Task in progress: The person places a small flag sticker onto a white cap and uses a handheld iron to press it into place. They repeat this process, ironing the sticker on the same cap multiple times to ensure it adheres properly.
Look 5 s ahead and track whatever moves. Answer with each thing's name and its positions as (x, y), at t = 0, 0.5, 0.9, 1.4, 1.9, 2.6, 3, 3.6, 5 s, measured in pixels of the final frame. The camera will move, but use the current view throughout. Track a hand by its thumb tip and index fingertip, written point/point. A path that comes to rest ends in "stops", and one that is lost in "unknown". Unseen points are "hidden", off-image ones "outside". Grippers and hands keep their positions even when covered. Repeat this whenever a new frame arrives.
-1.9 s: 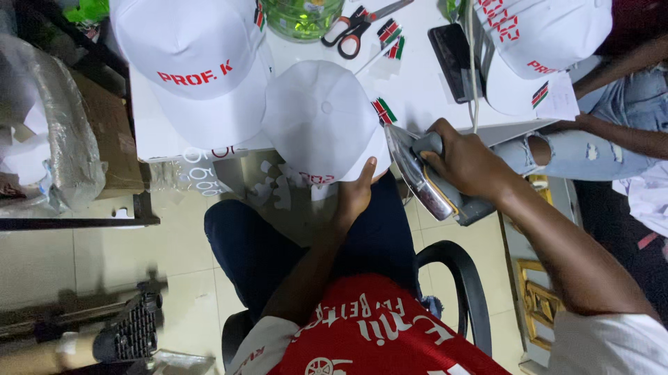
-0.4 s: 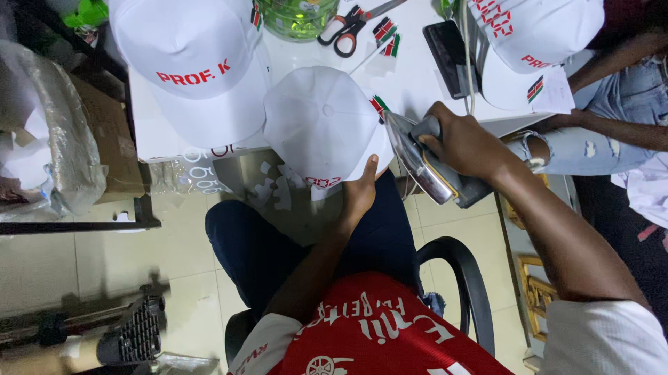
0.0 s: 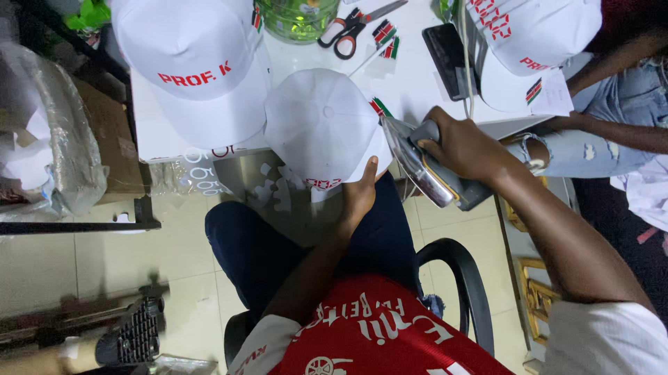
grey handheld iron: (433, 164) (436, 162) (436, 156) (435, 164) (433, 155) (430, 150) (424, 148) stops
right hand: (422, 142)/(428, 126) (425, 138)/(430, 124) (425, 136)/(430, 119) (425, 143)/(429, 127) (422, 130)/(428, 116) (418, 130)/(425, 114) (415, 122)/(418, 109) (416, 122)/(422, 106) (413, 122)/(411, 101)

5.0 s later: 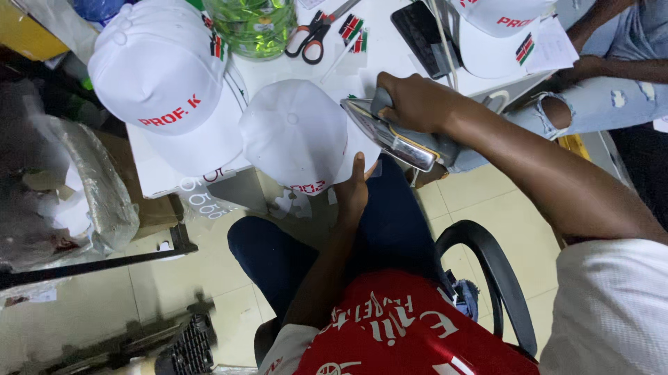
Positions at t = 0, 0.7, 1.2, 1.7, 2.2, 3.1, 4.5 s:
grey handheld iron: (400, 133) (399, 129) (408, 134) (403, 136) (406, 139) (415, 146) (412, 133)
left hand: (358, 150)/(341, 138) (361, 155)/(337, 138) (359, 151)/(341, 134) (360, 151)/(341, 136) (359, 149)/(340, 135) (358, 153)/(338, 137) (359, 155)/(327, 139)
right hand: (384, 111)/(379, 90) (382, 110)/(390, 93) (389, 117)/(389, 98) (386, 117)/(383, 96) (391, 124)/(387, 101) (401, 131)/(399, 111) (396, 115)/(401, 97)

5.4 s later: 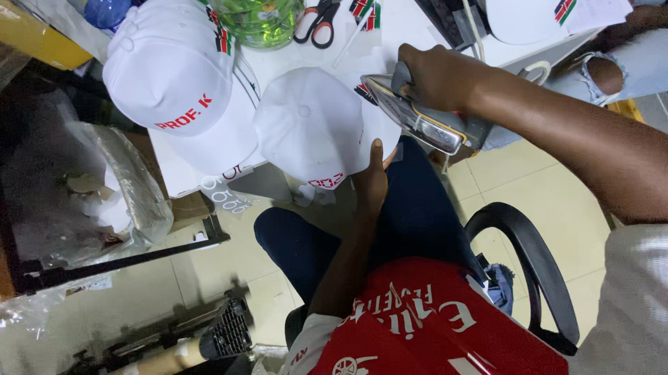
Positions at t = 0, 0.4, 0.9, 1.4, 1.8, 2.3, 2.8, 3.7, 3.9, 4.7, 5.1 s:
white cap with red lettering and flag stickers: (324, 126) (323, 128) (323, 126) (323, 126) (323, 125) (327, 126) (330, 136) (321, 150) (319, 155) (302, 131) (314, 130)
grey handheld iron: (423, 111) (440, 124) (446, 128) (420, 115) (422, 118) (453, 132) (457, 47) (427, 52) (419, 59) stops
left hand: (378, 142)/(354, 124) (377, 141)/(352, 126) (377, 140)/(355, 126) (380, 141)/(355, 130) (379, 139)/(350, 129) (383, 143)/(343, 130) (368, 177)/(349, 147) (342, 217)/(319, 167) (338, 225)/(326, 177) (274, 205)/(297, 163) (261, 207)/(296, 159)
right hand: (404, 92)/(414, 75) (420, 106)/(424, 89) (425, 113)/(430, 92) (399, 94)/(403, 79) (401, 99)/(406, 82) (433, 116)/(434, 94) (450, 30)/outside (436, 89)/(465, 29) (445, 129)/(438, 127) (357, 184)/(365, 167) (338, 211)/(317, 195)

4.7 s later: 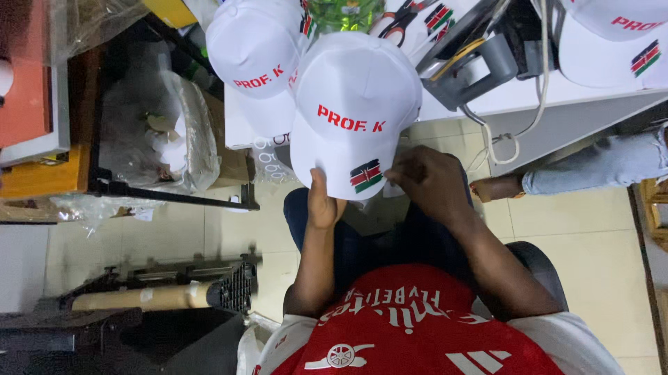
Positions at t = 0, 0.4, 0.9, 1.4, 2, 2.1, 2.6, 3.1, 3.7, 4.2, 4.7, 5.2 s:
white cap with red lettering and flag stickers: (352, 110) (362, 111) (364, 117) (368, 121) (374, 123) (374, 123) (373, 122) (374, 121) (376, 121) (376, 121) (372, 109) (371, 111)
left hand: (310, 168)/(340, 138) (299, 166)/(340, 134) (302, 166)/(347, 141) (298, 168)/(346, 140) (302, 163)/(344, 137) (303, 162)/(341, 136) (298, 158)/(341, 129) (296, 157)/(336, 127) (303, 156)/(341, 130) (317, 155)/(347, 129) (355, 183)/(350, 154) (356, 178)/(349, 142)
right hand: (388, 170)/(400, 158) (364, 187)/(349, 167) (355, 184)/(351, 175) (357, 186)/(357, 181) (363, 186)/(354, 181) (366, 183)/(354, 180) (371, 183)/(361, 174) (376, 180)/(366, 176) (373, 175)/(370, 175) (375, 171)/(373, 161) (376, 168)/(389, 173) (372, 163)/(393, 180)

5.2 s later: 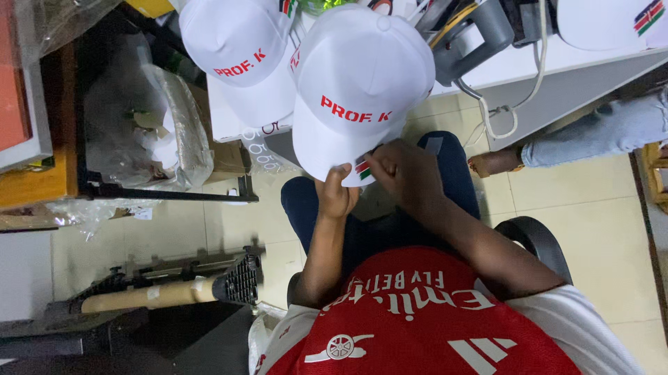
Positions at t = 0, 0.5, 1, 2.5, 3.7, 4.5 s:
left hand: (347, 166)/(337, 128) (349, 167)/(338, 134) (353, 165)/(345, 139) (332, 171)/(331, 133) (334, 164)/(341, 135) (343, 171)/(336, 139)
right hand: (363, 149)/(386, 165) (366, 135)/(382, 159) (361, 150)/(381, 163) (390, 175)/(389, 176) (379, 168)/(377, 166) (385, 170)/(373, 166)

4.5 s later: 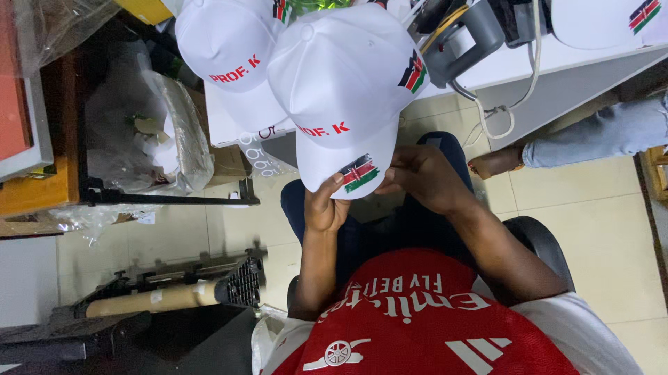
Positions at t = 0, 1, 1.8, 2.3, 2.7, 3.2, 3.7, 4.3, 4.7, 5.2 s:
white cap with red lettering and flag stickers: (344, 98) (339, 101) (336, 133) (357, 135) (361, 130) (363, 131) (368, 136) (364, 134) (364, 135) (363, 130)
grey handheld iron: (459, 40) (459, 40) (453, 32) (465, 53) (445, 113) (443, 111) (444, 109) (450, 104) (455, 105) (458, 105)
left hand: (340, 173)/(333, 141) (308, 190)/(331, 147) (378, 162)/(361, 138) (402, 149)/(405, 139) (406, 140)/(420, 140) (415, 144)/(399, 127) (419, 154)/(410, 144) (411, 151)/(404, 143) (412, 149)/(407, 142) (411, 139)/(423, 138)
right hand: (381, 172)/(369, 168) (398, 151)/(387, 147) (454, 50)/(482, 28) (473, 39)/(497, 26) (437, 91)/(437, 74) (434, 102)/(435, 81) (434, 100)/(429, 72) (433, 97)/(425, 73) stops

